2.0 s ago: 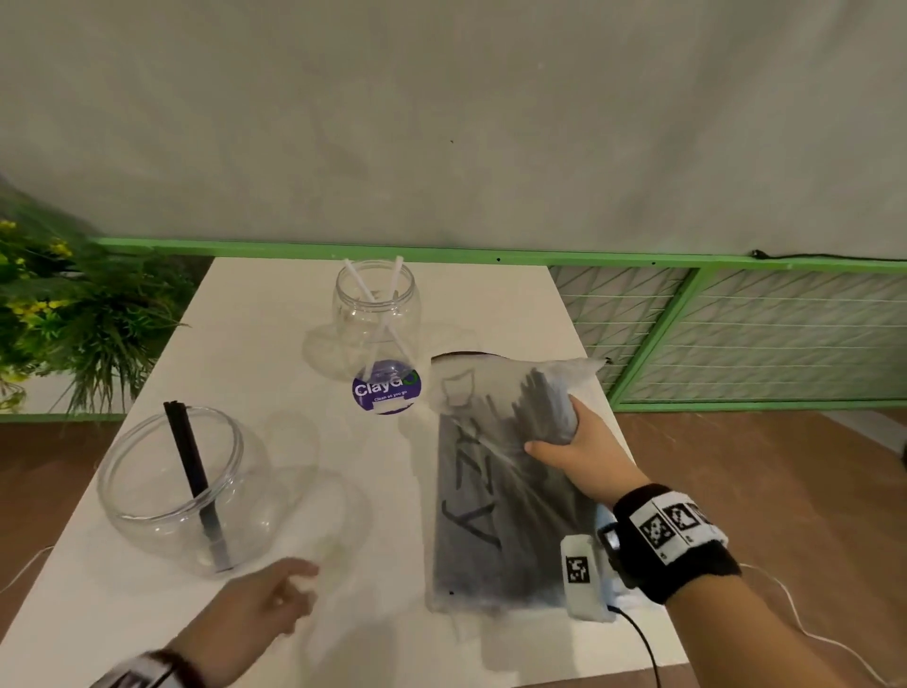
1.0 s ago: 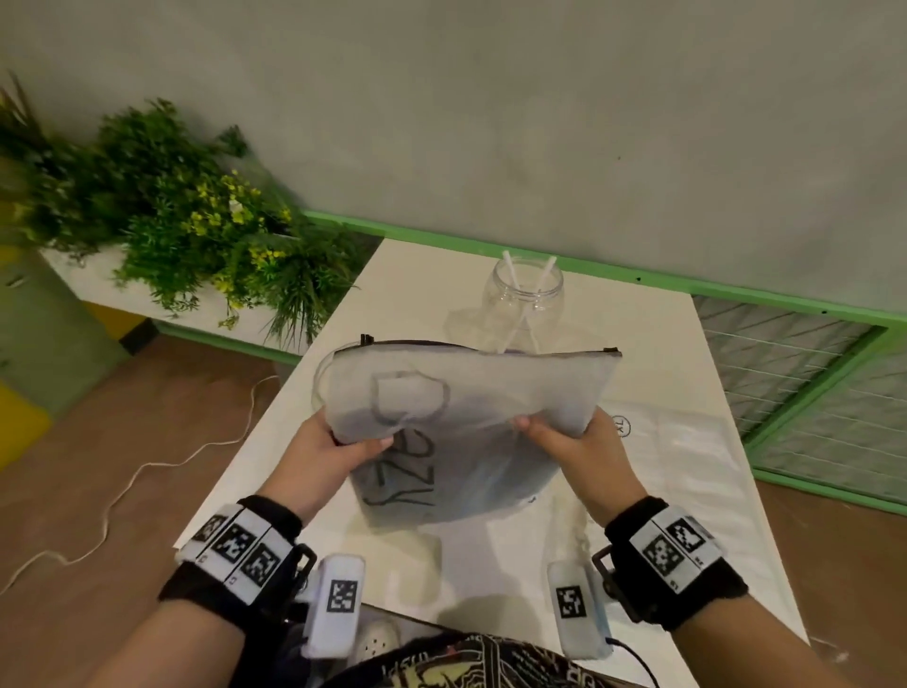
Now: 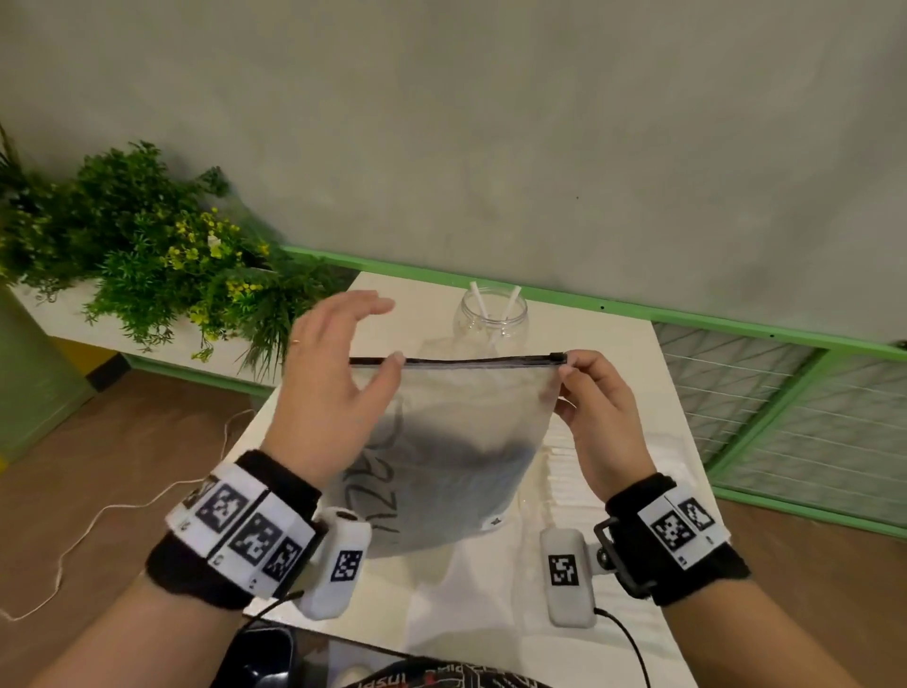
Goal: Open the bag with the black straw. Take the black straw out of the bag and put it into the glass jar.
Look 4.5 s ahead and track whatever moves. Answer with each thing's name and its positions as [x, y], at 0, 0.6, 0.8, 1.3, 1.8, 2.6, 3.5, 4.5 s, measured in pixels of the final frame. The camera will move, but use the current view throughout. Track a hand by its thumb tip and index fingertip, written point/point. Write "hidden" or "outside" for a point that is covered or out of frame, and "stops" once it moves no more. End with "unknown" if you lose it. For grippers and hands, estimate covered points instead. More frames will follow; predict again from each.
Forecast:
frosted zip bag marked Dazy: [442, 447] [466, 454] [446, 444] [436, 442] [450, 446] [451, 469] [457, 489] [450, 503]
bundle of black straws: hidden hidden hidden hidden hidden hidden [459, 443] [444, 471]
left hand: [399, 351]/[392, 302] [520, 359]/[526, 352] [370, 344]/[379, 336] [300, 350]/[307, 341] [413, 381]/[416, 360] [453, 423]/[429, 421] [386, 390]/[429, 379] [446, 497]/[420, 373]
right hand: [560, 370]/[557, 374] [559, 364]/[560, 370] [588, 365]/[590, 367] [577, 353]/[579, 354] [564, 355]/[563, 356] [524, 390]/[519, 387] [554, 453]/[505, 439] [525, 454]/[490, 420]

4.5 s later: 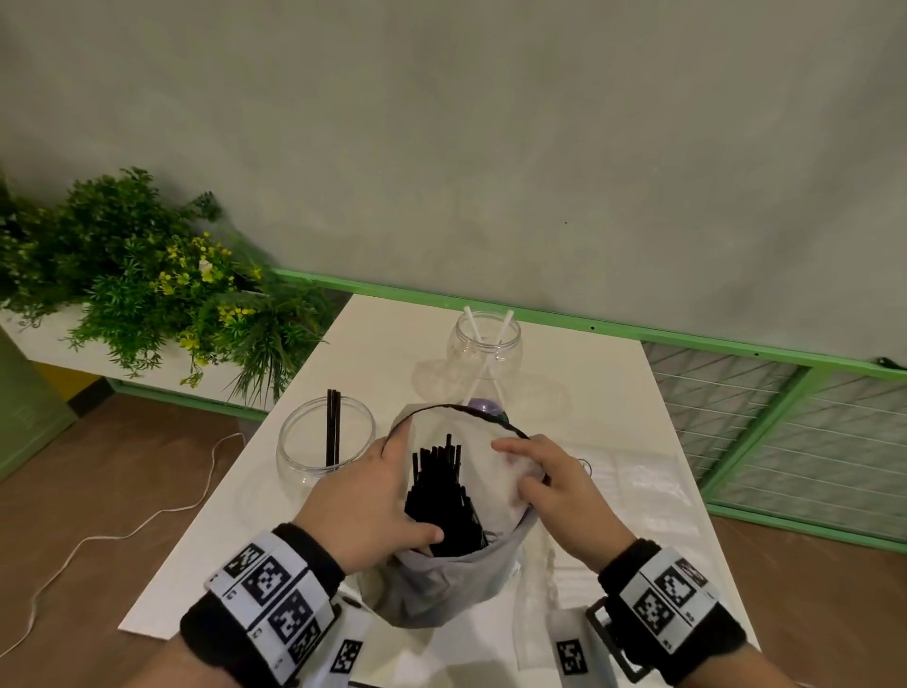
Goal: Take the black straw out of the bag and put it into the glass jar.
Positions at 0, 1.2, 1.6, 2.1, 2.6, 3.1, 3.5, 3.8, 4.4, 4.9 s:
frosted zip bag marked Dazy: [451, 536] [416, 491] [420, 498] [452, 520] [457, 534] [423, 549] [424, 558] [426, 563] [430, 556] [424, 544]
bundle of black straws: [444, 504] [391, 464] [398, 468] [437, 486] [458, 482] [431, 496] [438, 507] [440, 510] [433, 496] [435, 481]
left hand: [447, 531]/[419, 403] [336, 458]/[351, 395] [368, 463]/[348, 396] [439, 522]/[394, 397] [438, 502]/[421, 401] [402, 497]/[385, 426] [397, 508]/[405, 442] [402, 490]/[423, 507] [427, 572]/[418, 470] [403, 502]/[394, 502]
right hand: [524, 483]/[489, 450] [483, 412]/[455, 385] [504, 429]/[471, 416] [525, 495]/[484, 490] [459, 536]/[466, 437] [461, 529]/[452, 463] [456, 536]/[467, 451] [448, 543]/[454, 480] [443, 536]/[454, 467] [442, 517]/[455, 448]

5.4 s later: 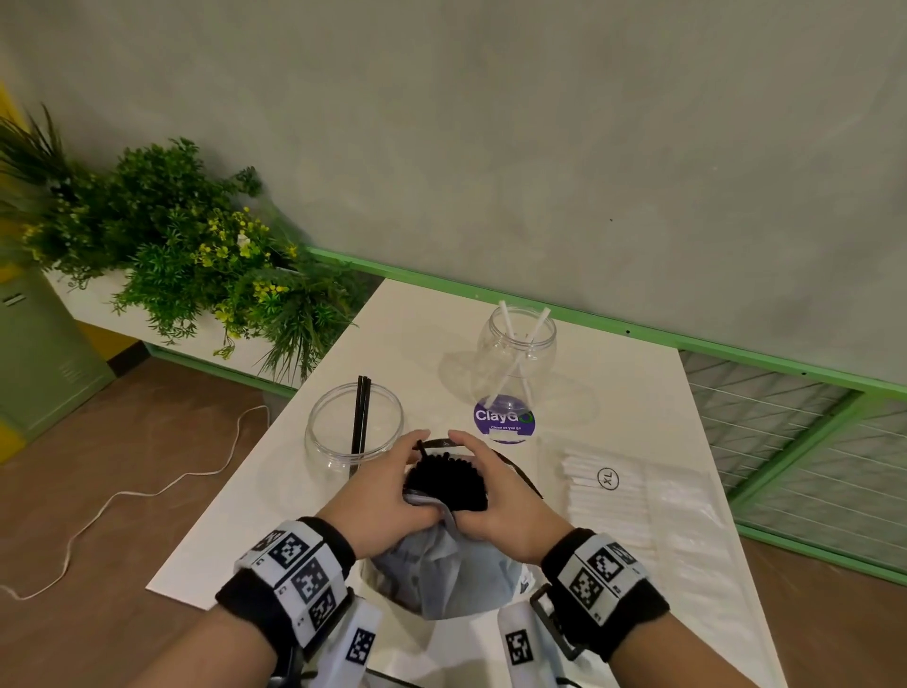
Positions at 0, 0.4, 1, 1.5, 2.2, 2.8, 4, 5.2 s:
frosted zip bag marked Dazy: [445, 546] [446, 535] [459, 523] [447, 521] [454, 543] [460, 553] [456, 556] [462, 547]
bundle of black straws: [446, 479] [462, 472] [479, 459] [470, 450] [458, 476] [459, 486] [463, 481] [469, 476]
left hand: [445, 512]/[439, 432] [437, 495]/[429, 476] [431, 513]/[425, 440] [414, 504]/[422, 487] [423, 515]/[428, 459] [432, 517]/[430, 445] [439, 506]/[435, 445] [435, 503]/[435, 454]
right hand: [454, 520]/[444, 437] [466, 496]/[470, 457] [509, 441]/[500, 437] [453, 527]/[463, 474] [482, 516]/[484, 506] [497, 541]/[509, 541] [464, 514]/[474, 491] [468, 495]/[481, 414]

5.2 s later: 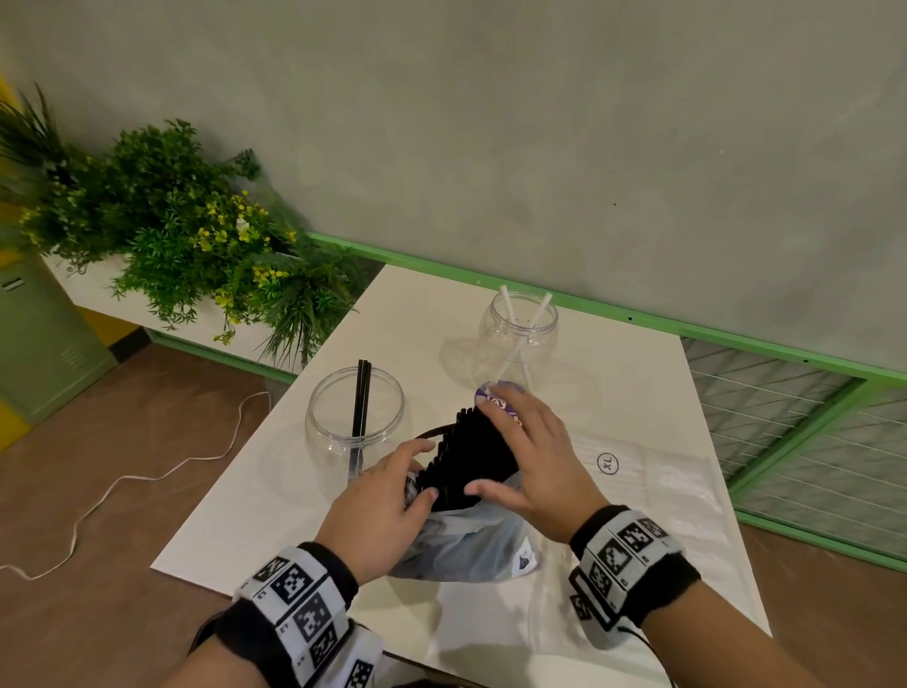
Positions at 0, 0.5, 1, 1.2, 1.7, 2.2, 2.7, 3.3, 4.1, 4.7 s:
frosted zip bag marked Dazy: [462, 528] [460, 523] [458, 521] [460, 525] [457, 521] [455, 523] [457, 520] [441, 504] [454, 514] [440, 528]
bundle of black straws: [469, 458] [455, 468] [459, 460] [457, 467] [452, 466] [457, 465] [455, 464] [479, 435] [472, 447] [462, 450]
left hand: [435, 484]/[436, 437] [425, 479]/[422, 452] [418, 471]/[418, 447] [423, 474]/[424, 452] [418, 473]/[419, 452] [415, 473]/[416, 446] [420, 468]/[420, 455] [436, 520]/[424, 456] [438, 496]/[408, 489] [413, 506]/[424, 469]
right hand: [468, 476]/[481, 396] [447, 459]/[462, 432] [474, 448]/[460, 405] [444, 500]/[431, 421] [457, 458]/[459, 429] [468, 443]/[467, 415] [458, 442]/[453, 418] [433, 543]/[443, 483] [463, 528]/[454, 512] [439, 517]/[449, 501]

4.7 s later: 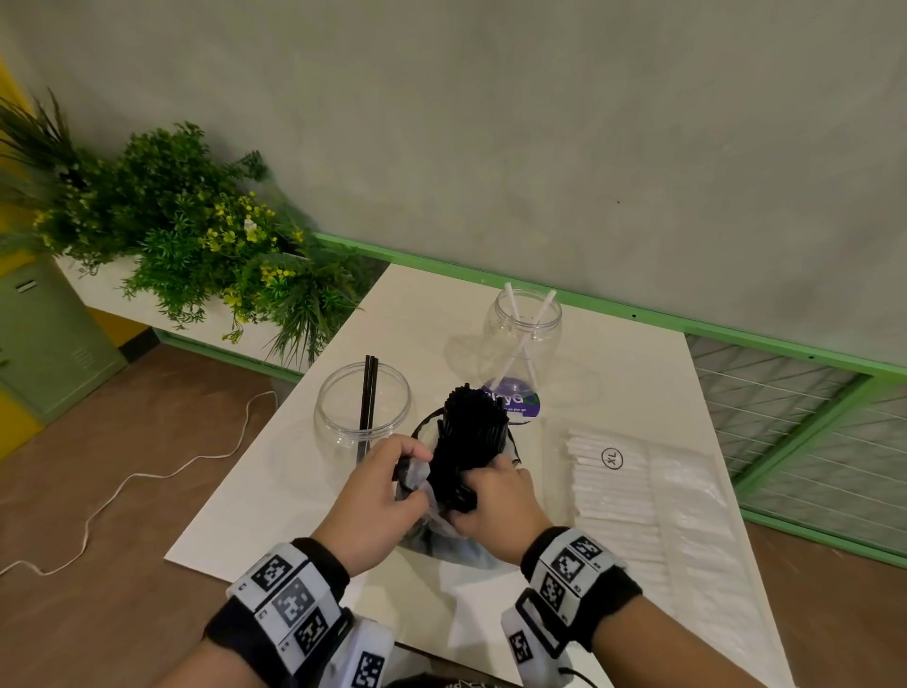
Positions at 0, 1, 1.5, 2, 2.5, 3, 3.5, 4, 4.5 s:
frosted zip bag marked Dazy: [446, 518] [465, 511] [458, 518] [462, 509] [438, 505] [437, 505] [441, 506] [444, 516] [440, 527]
left hand: [420, 496]/[431, 460] [406, 484]/[416, 460] [414, 489]/[426, 464] [413, 484]/[418, 451] [425, 482]/[411, 472] [394, 481]/[407, 478] [418, 516]/[419, 487] [423, 527]/[405, 515] [426, 545]/[407, 524]
right hand: [446, 508]/[455, 493] [515, 451]/[501, 393] [456, 486]/[419, 428] [455, 429]/[456, 411] [440, 535]/[438, 499] [461, 522]/[447, 503] [447, 521]/[444, 514] [465, 507]/[456, 491] [452, 543]/[441, 500]

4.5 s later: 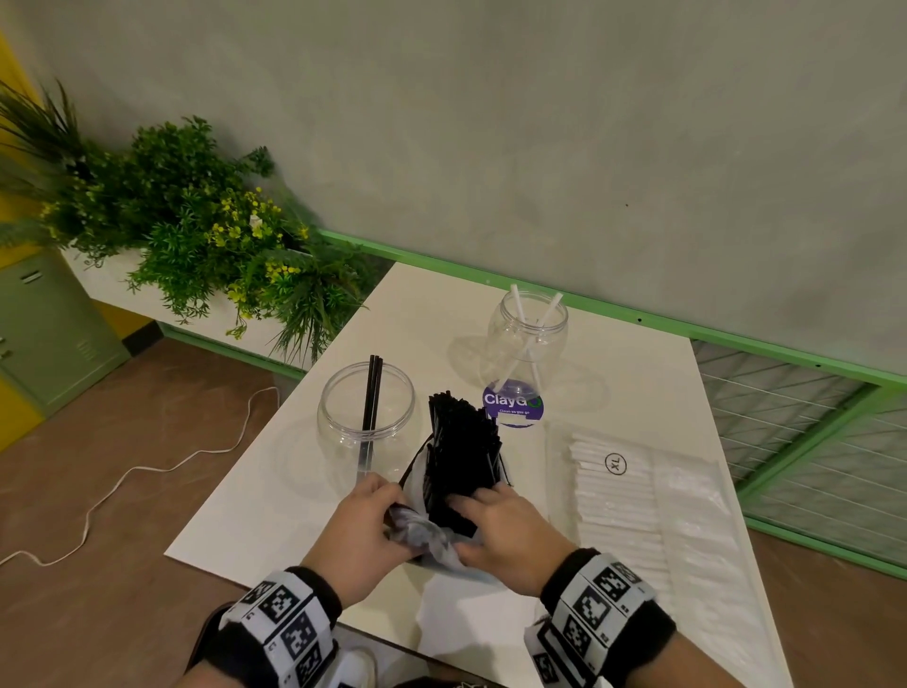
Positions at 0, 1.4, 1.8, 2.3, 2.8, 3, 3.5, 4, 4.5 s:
frosted zip bag marked Dazy: [442, 531] [429, 523] [430, 525] [430, 541] [425, 546] [439, 550] [456, 531] [481, 521] [471, 506]
bundle of black straws: [461, 457] [446, 450] [446, 452] [443, 459] [438, 465] [439, 467] [432, 455] [456, 459] [455, 446]
left hand: [429, 549]/[410, 528] [392, 521]/[387, 522] [391, 514]/[382, 520] [407, 523]/[393, 533] [405, 551]/[378, 486] [396, 557]/[397, 507] [443, 535]/[408, 501] [443, 485]/[425, 478] [444, 501]/[434, 480]
right hand: [455, 548]/[444, 503] [432, 541]/[430, 539] [434, 538]/[424, 519] [447, 529]/[420, 502] [442, 537]/[433, 527] [461, 512]/[485, 478] [498, 490]/[500, 481] [553, 503]/[550, 492] [486, 529]/[464, 502]

